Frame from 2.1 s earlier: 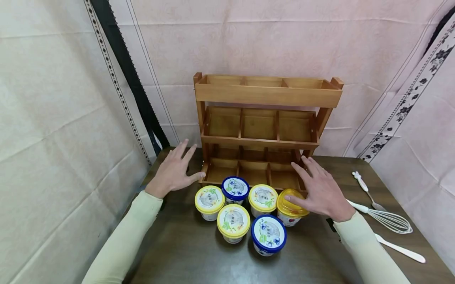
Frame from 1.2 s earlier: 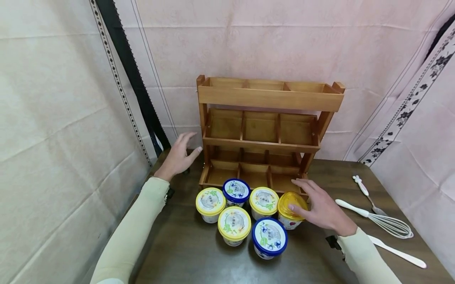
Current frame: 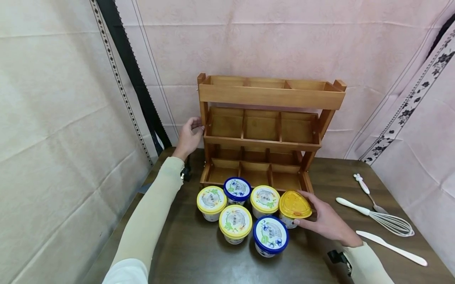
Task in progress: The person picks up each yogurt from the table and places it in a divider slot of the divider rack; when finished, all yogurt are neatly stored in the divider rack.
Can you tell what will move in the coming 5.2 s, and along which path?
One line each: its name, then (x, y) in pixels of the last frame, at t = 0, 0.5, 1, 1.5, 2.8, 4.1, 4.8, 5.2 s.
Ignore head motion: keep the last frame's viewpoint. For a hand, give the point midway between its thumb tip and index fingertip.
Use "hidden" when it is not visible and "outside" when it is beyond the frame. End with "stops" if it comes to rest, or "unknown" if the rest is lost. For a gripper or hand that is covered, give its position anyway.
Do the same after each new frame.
yogurt cup with orange-yellow lid: (294, 208) (297, 205) (302, 193) (299, 181) (290, 173) stops
right hand: (293, 206) (297, 201) (303, 188) (301, 177) (291, 170) (292, 168) (275, 181) (270, 186)

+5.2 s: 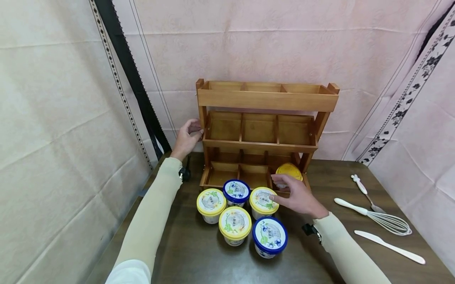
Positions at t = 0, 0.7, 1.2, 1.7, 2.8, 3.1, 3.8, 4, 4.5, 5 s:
yogurt cup with yellow-rimmed lid: (264, 203) (264, 203) (265, 202) (266, 200) (262, 174) (258, 172) (251, 174) stops
right hand: (269, 187) (269, 198) (268, 201) (270, 199) (264, 175) (260, 173) (253, 175) stops

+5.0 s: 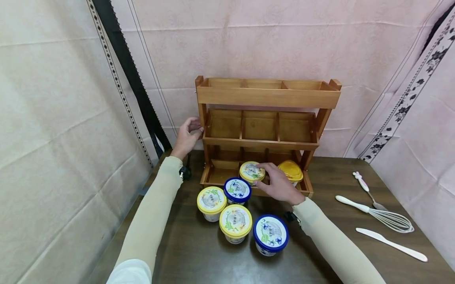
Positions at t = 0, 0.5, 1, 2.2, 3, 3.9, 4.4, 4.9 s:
yogurt cup with blue-rimmed lid: (237, 191) (237, 191) (237, 191) (235, 193) (232, 183) (220, 170) stops
right hand: (254, 175) (244, 181) (241, 189) (235, 191) (233, 179) (221, 167) stops

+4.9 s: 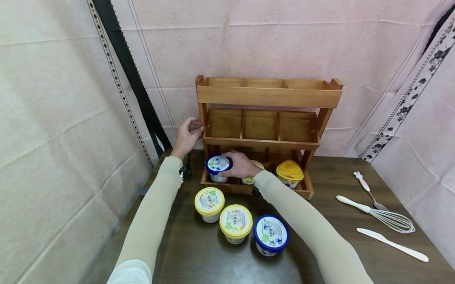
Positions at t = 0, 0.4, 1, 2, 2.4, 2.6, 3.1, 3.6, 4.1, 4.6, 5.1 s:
right hand: (218, 165) (216, 168) (218, 167) (230, 168) (240, 173) (245, 175) (257, 189) (270, 205) (271, 222) (271, 231) (272, 222)

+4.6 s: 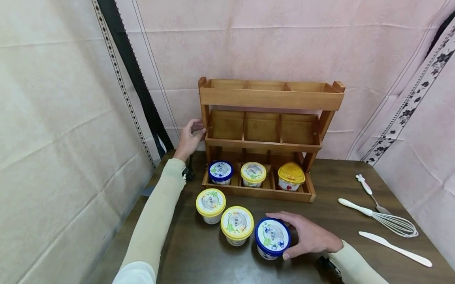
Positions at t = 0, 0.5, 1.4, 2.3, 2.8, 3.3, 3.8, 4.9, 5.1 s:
yogurt cup with blue-rimmed lid: (272, 238) (272, 229) (280, 191) (289, 155) (296, 133) (301, 124) (299, 129) stops
right hand: (273, 233) (274, 224) (283, 187) (292, 151) (300, 130) (303, 120) (300, 127) (297, 140) (290, 148)

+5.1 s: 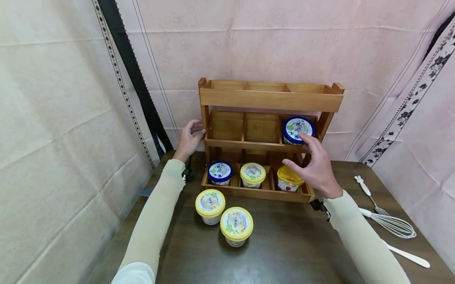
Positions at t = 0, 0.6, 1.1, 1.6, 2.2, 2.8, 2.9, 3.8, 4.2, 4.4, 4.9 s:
yogurt cup with yellow-rimmed lid: (237, 226) (237, 226) (237, 226) (237, 226) (237, 226) (238, 223) (239, 219) (247, 191) (249, 175) (251, 166) (255, 144)
right hand: (290, 148) (267, 168) (251, 188) (238, 213) (235, 225) (236, 221) (236, 218) (246, 189) (248, 173) (250, 164) (254, 141)

